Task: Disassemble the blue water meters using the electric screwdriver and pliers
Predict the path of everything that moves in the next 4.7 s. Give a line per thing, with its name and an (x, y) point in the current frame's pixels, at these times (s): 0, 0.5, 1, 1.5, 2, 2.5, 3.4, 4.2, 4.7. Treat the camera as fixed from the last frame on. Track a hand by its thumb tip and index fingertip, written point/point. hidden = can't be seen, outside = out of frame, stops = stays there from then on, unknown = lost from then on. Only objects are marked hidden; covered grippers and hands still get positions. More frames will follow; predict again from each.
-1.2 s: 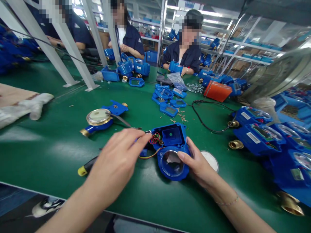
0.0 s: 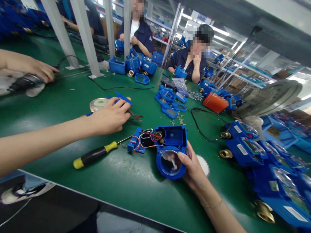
blue meter housing with round clear window: (171, 150) (170, 153) (170, 151) (168, 151) (172, 149) (171, 149) (171, 152) (166, 164) (166, 169)
wired electronics assembly with battery: (142, 140) hidden hidden hidden hidden hidden (158, 144) (144, 152) (147, 151)
left hand: (121, 121)/(126, 119) (159, 140)/(158, 138) (157, 139)/(157, 141) (158, 135)/(157, 142) (159, 139)/(157, 142) (159, 136)/(154, 143) (160, 135)/(155, 141) (149, 143)/(152, 136) (149, 137)/(155, 137)
right hand: (177, 151)/(176, 139) (174, 153)/(177, 140) (171, 151)/(175, 143) (171, 151)/(175, 143) (171, 150)/(178, 140) (171, 152)/(176, 139) (177, 151)/(178, 149) (172, 150)/(171, 145) (153, 145)/(155, 144)

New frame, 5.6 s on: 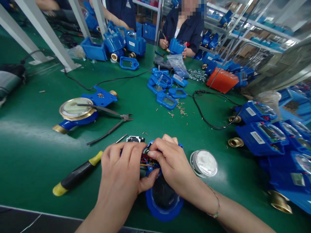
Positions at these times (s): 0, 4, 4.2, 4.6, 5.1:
blue meter housing with round clear window: (164, 188) (163, 194) (163, 195) (162, 188) (161, 188)
wired electronics assembly with battery: (144, 155) hidden hidden hidden (151, 159)
left hand: (155, 165)/(144, 146) (152, 156)/(138, 164) (148, 162)/(142, 175) (148, 166)/(142, 165) (145, 168)/(137, 164)
right hand: (150, 150)/(153, 159) (156, 159)/(154, 168) (159, 157)/(156, 171) (158, 156)/(158, 168) (157, 158)/(159, 169)

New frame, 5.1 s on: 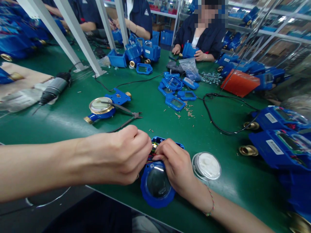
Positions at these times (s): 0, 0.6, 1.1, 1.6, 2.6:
wired electronics assembly with battery: (152, 151) hidden hidden hidden (136, 156)
left hand: (145, 155)/(139, 152) (145, 149)/(139, 151) (140, 145)/(137, 149) (138, 141)/(137, 147) (115, 123)/(121, 116)
right hand: (158, 151)/(158, 160) (159, 151)/(157, 160) (157, 149)/(157, 156) (152, 152)/(155, 160) (150, 145)/(152, 152)

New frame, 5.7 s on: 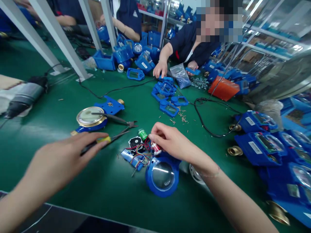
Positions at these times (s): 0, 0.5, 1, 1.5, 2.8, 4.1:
yellow and black screwdriver: (96, 144) (98, 150) stops
wired electronics assembly with battery: (138, 150) (141, 146) (136, 158) (136, 154) (138, 152) (138, 148)
left hand: (105, 142)/(104, 133) (148, 161)/(133, 152) (131, 145)/(124, 156) (132, 136)/(128, 148) (135, 135)/(137, 138) (136, 131)/(137, 135)
right hand: (149, 136)/(153, 140) (137, 138)/(146, 142) (128, 143)/(129, 150) (132, 132)/(136, 144) (137, 122)/(138, 137) (141, 122)/(142, 136)

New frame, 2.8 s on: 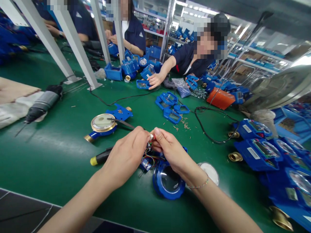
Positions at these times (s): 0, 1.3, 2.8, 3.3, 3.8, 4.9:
blue meter housing with round clear window: (169, 177) (169, 177) (169, 176) (170, 178) (173, 172) (183, 150)
right hand: (153, 127)/(150, 141) (154, 128)/(153, 140) (174, 156)/(171, 156) (180, 158)/(176, 153) (171, 172)/(192, 149) (180, 161)/(197, 131)

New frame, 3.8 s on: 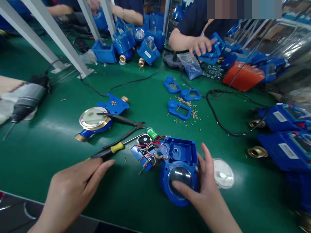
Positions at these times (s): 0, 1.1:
blue meter housing with round clear window: (179, 170) (194, 162)
left hand: (105, 166)/(105, 169) (122, 134)/(122, 125)
right hand: (176, 179)/(203, 147) (188, 169)/(212, 126)

